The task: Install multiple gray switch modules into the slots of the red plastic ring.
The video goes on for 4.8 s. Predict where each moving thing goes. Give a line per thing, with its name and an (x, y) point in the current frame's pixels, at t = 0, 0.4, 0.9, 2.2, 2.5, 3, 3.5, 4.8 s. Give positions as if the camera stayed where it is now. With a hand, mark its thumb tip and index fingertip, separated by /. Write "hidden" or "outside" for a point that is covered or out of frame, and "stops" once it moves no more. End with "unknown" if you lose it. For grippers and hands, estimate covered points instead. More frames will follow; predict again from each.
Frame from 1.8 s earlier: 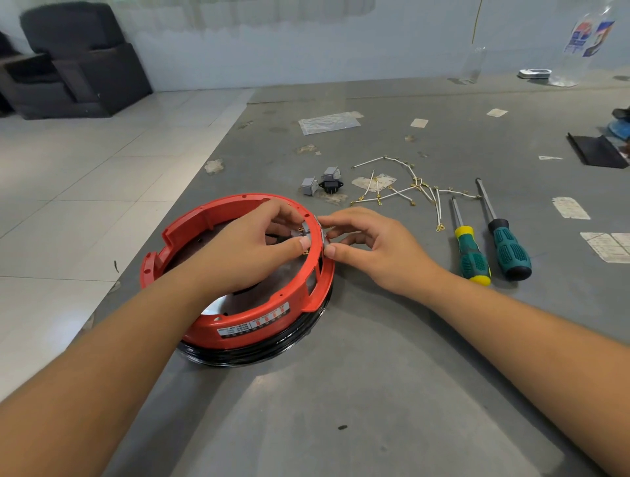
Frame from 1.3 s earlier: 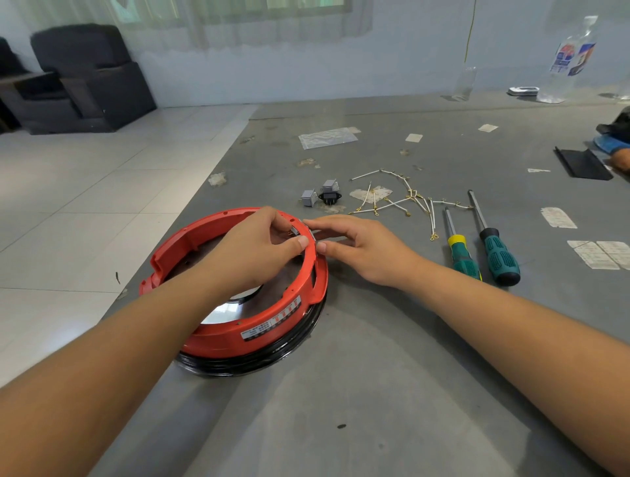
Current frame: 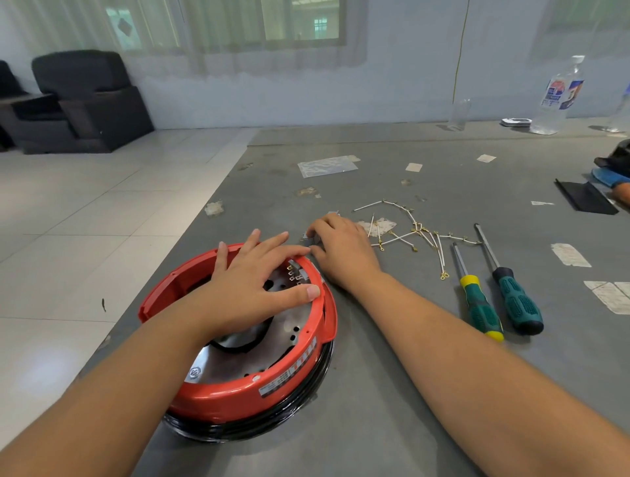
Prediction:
gray switch module: (309, 237) (312, 238) (322, 257) (336, 277) (337, 284) (329, 289) stops
left hand: (315, 288)/(315, 249) (316, 285)/(315, 245) (315, 266)/(316, 248) (313, 296)/(315, 258) (313, 297)/(315, 258) (313, 298)/(315, 258) (316, 314)/(319, 258) (322, 314)/(326, 261)
right hand: (312, 245)/(311, 233) (317, 245)/(315, 234) (329, 255)/(326, 243) (341, 283)/(340, 265) (341, 291)/(340, 271) (329, 299)/(329, 274) (340, 294)/(333, 270) (336, 289)/(329, 281)

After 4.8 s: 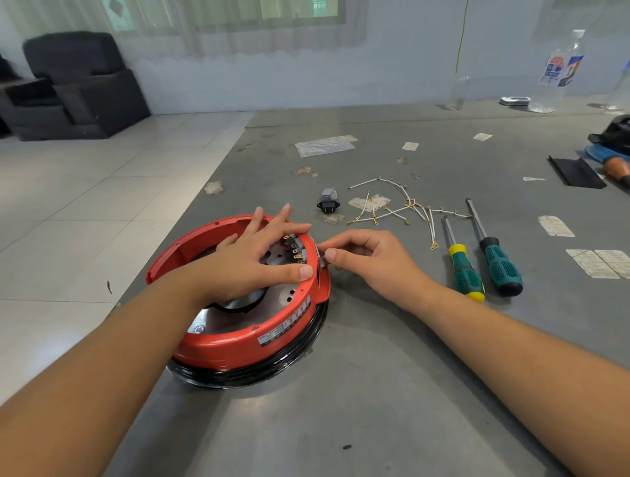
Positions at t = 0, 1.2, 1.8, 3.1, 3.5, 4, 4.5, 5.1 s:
gray switch module: (321, 259) (316, 245) hidden hidden hidden hidden hidden hidden
gray switch module: (329, 195) (326, 189) (319, 215) (329, 251) (324, 258) (322, 259) stops
left hand: (315, 274)/(320, 229) (309, 241)/(309, 219) (312, 226)/(313, 209) (304, 251)/(311, 222) (306, 269)/(314, 229) (307, 270)/(316, 230) stops
right hand: (329, 257)/(323, 250) (327, 179)/(328, 186) (322, 194)/(323, 217) (337, 265)/(345, 253) (332, 270)/(339, 260) (328, 270)/(333, 260) (332, 266)/(330, 254) (325, 264)/(329, 257)

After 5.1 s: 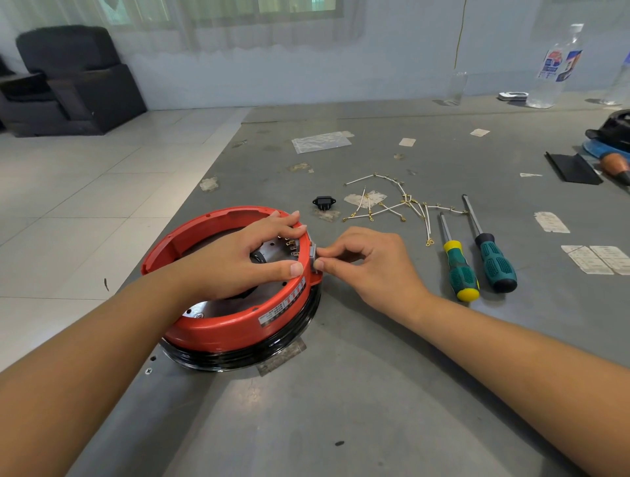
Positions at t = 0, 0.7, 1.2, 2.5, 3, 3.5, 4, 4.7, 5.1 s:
red plastic ring with metal base: (231, 286) (232, 288) (241, 282) (293, 296) (292, 298) (295, 302) stops
gray switch module: hidden hidden hidden (323, 344) (289, 356) (294, 369) stops
gray switch module: (313, 258) (314, 257) (324, 261) hidden (254, 354) (258, 361) stops
black power socket: (324, 203) (324, 203) (324, 203) (324, 203) (324, 203) (325, 203) (308, 188) (283, 203) (282, 210)
left hand: (300, 270)/(310, 230) (308, 261)/(293, 223) (324, 268)/(300, 256) (330, 355)/(333, 317) (267, 214)/(269, 217) (252, 237)/(266, 223) (253, 237)/(267, 224) (289, 219)/(277, 207) (278, 222)/(281, 212)
right hand: (319, 260)/(323, 253) (321, 254)/(318, 240) (338, 239)/(325, 236) (332, 222)/(318, 223) (321, 206)/(324, 226) (323, 213)/(320, 198) (311, 192)/(306, 180) (290, 206)/(291, 193) (280, 224)/(278, 205)

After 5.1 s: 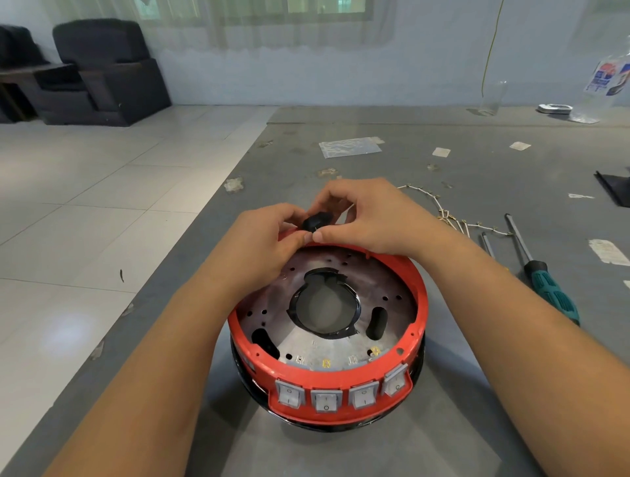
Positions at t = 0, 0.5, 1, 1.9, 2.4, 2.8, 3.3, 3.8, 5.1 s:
gray switch module: (326, 400) (326, 400) (326, 400) (326, 400) (326, 400) (326, 400) (326, 400) (326, 400) (347, 401)
gray switch module: (289, 394) (289, 394) (289, 394) (289, 394) (289, 394) (289, 394) (289, 394) (289, 394) (310, 401)
black power socket: (317, 222) (317, 222) (313, 225) (315, 232) (315, 233) (315, 236) (315, 237) (314, 235) (306, 237)
left hand: (311, 235)/(315, 224) (291, 240)/(298, 229) (291, 240)/(300, 228) (292, 241)/(317, 218) (288, 239)/(316, 218) (288, 242)/(316, 219) (289, 243)/(310, 229) (292, 237)/(315, 219) (282, 235)/(306, 226)
right hand: (315, 238)/(314, 217) (323, 228)/(312, 215) (316, 236)/(312, 220) (333, 235)/(325, 225) (334, 230)/(324, 226) (335, 233)/(323, 224) (337, 235)/(324, 232) (342, 238)/(326, 219) (382, 264)/(376, 250)

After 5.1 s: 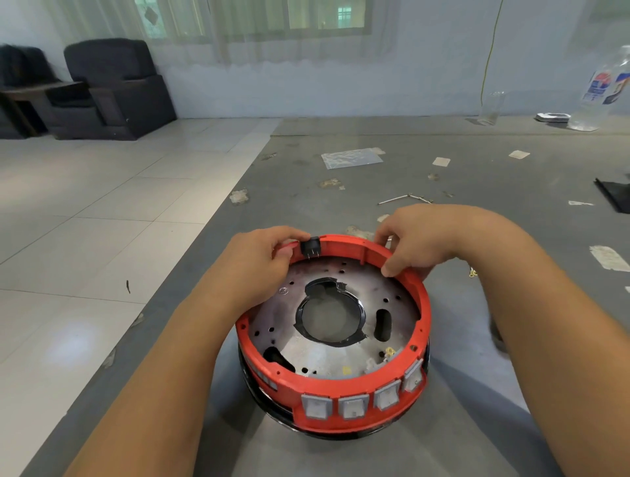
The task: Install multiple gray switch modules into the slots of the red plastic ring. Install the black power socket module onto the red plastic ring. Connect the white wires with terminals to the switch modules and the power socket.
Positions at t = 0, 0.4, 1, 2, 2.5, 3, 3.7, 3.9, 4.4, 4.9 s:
red plastic ring with metal base: (333, 333) (336, 332) (336, 334) (316, 337) (320, 325) (321, 326) (324, 326) stops
gray switch module: (352, 406) (405, 379) hidden hidden (398, 272) (398, 272) (398, 272) (398, 272) (398, 272) (409, 286)
gray switch module: (316, 406) (376, 397) (434, 347) (414, 304) (404, 284) (404, 284) (404, 284) (404, 284) (404, 284) (410, 296)
black power socket: (310, 247) hidden hidden (247, 358) (247, 328) (247, 328) hidden hidden hidden hidden
white wire with brass terminals: (423, 200) (423, 200) (423, 200) (423, 200) (442, 207) (438, 206) (449, 165) (431, 168) (389, 215) (387, 242)
left hand: (287, 245)/(310, 236) (299, 246)/(311, 232) (280, 263)/(280, 267) (286, 242)/(299, 241) (308, 231)/(319, 227) (309, 232)/(321, 225) (338, 222)/(345, 199) (351, 224)/(356, 192) (347, 235)/(350, 240) (315, 268)/(324, 274)
right hand: (385, 272)/(378, 258) (351, 252)/(329, 238) (369, 247)/(347, 240) (347, 253)/(346, 260) (449, 210)/(453, 214) (439, 208)/(444, 213) (447, 162)/(451, 165) (427, 168)/(430, 166) (381, 209)/(381, 206) (377, 214)/(377, 222)

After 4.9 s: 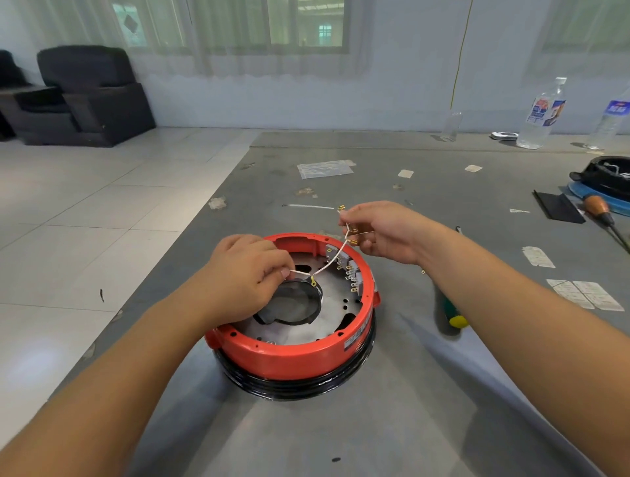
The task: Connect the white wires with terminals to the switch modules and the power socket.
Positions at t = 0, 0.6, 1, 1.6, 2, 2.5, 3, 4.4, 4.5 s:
red plastic ring with metal base: (293, 315) (297, 304) (312, 297) (316, 295) (306, 290) (313, 287) stops
gray switch module: (365, 279) (377, 294) (384, 303) (380, 310) (329, 329) (325, 327) (282, 328) stops
gray switch module: (367, 289) (375, 302) (372, 320) (364, 324) (303, 334) (297, 328) (260, 318) stops
black power socket: hidden hidden hidden (262, 248) (286, 230) (299, 227) (318, 226) stops
white wire with brass terminals: (345, 241) (345, 245) (354, 252) (342, 251) (354, 259) (348, 257) (350, 250) (304, 266) (304, 267)
left hand: (283, 265)/(292, 271) (249, 262)/(279, 219) (274, 246)/(316, 193) (259, 264)/(243, 193) (268, 232)/(261, 185) (272, 256)/(257, 221) (273, 237)/(275, 219) (268, 230)/(270, 250) (266, 235)/(268, 257)
right hand: (339, 218)/(340, 225) (346, 225)/(343, 220) (338, 216)/(347, 216) (334, 221)/(341, 223) (351, 228)/(360, 235) (345, 218)/(354, 227) (349, 206)/(356, 218) (321, 255)/(352, 190) (322, 255)/(338, 201)

